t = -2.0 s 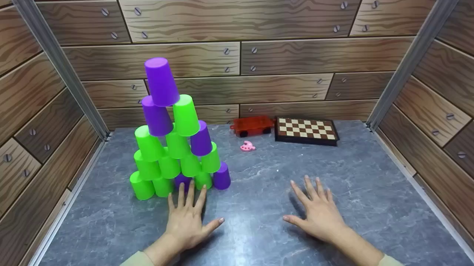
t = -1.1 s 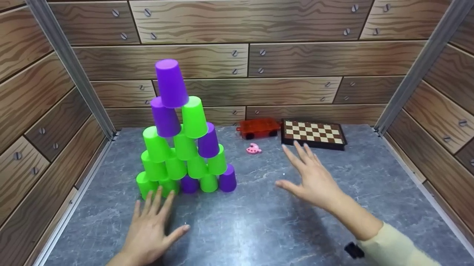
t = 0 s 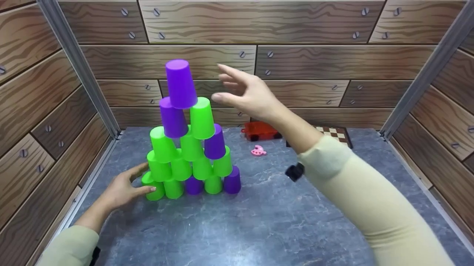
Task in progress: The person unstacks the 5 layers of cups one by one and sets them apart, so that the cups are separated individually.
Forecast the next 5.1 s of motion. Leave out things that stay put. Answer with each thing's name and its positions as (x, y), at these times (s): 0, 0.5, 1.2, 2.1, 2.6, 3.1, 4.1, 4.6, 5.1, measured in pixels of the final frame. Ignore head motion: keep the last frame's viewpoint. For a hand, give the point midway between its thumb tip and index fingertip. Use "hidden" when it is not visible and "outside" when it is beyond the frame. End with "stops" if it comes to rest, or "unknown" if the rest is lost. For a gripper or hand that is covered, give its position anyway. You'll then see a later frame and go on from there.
purple plastic cup: (181, 84) (181, 84) (184, 78) (305, 99) (340, 132) (345, 149) (344, 155) stops
right hand: (223, 87) (194, 84) (195, 87) (308, 107) (343, 137) (348, 154) (345, 161) (351, 152) (334, 126)

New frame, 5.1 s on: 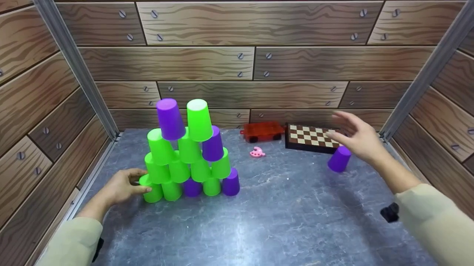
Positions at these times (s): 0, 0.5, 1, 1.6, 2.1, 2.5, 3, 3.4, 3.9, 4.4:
green plastic cup: (199, 120) (199, 120) (199, 120) (199, 120) (210, 116) (256, 107) (311, 121) (330, 136) (345, 162) (353, 172)
right hand: (333, 128) (265, 112) (219, 105) (205, 115) (217, 111) (265, 103) (316, 117) (336, 134) (352, 160) (360, 169)

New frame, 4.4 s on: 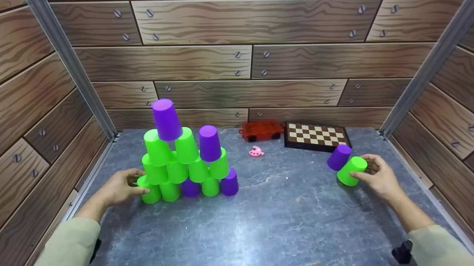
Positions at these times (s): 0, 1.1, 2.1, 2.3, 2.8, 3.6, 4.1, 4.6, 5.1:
purple plastic cup: (167, 120) (167, 120) (167, 120) (167, 120) (167, 120) (167, 120) (169, 117) (204, 105) (270, 117)
right hand: (359, 168) (357, 170) (353, 140) (335, 130) (255, 113) (175, 114) (175, 114) (211, 102) (279, 115)

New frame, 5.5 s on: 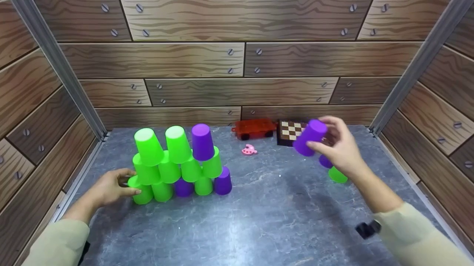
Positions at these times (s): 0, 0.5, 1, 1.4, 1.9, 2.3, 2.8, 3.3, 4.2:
purple plastic cup: (310, 137) (340, 165) (354, 182) stops
right hand: (317, 135) (346, 163) (361, 180) (364, 183) (363, 182) (363, 182) (365, 173) (332, 143) (218, 136)

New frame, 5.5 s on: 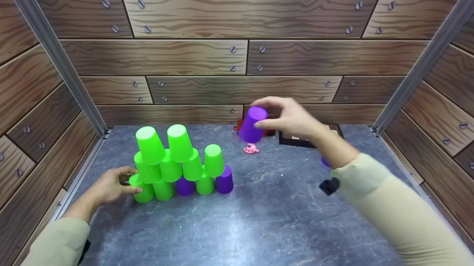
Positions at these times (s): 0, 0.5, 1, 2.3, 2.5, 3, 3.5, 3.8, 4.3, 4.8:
purple plastic cup: (253, 125) (295, 127) (311, 139) (314, 152) stops
right hand: (260, 121) (303, 124) (319, 136) (319, 148) (319, 149) (319, 148) (308, 137) (273, 131) (209, 129) (186, 137)

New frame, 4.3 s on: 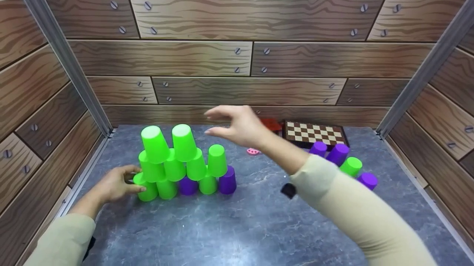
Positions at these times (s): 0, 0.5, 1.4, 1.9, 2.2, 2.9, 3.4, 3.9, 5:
green plastic cup: (184, 143) (185, 143) (211, 140) (263, 136) (285, 137) (318, 157) (324, 165) (325, 168) (325, 171)
right hand: (213, 130) (190, 136) (216, 134) (271, 133) (294, 136) (326, 155) (331, 163) stops

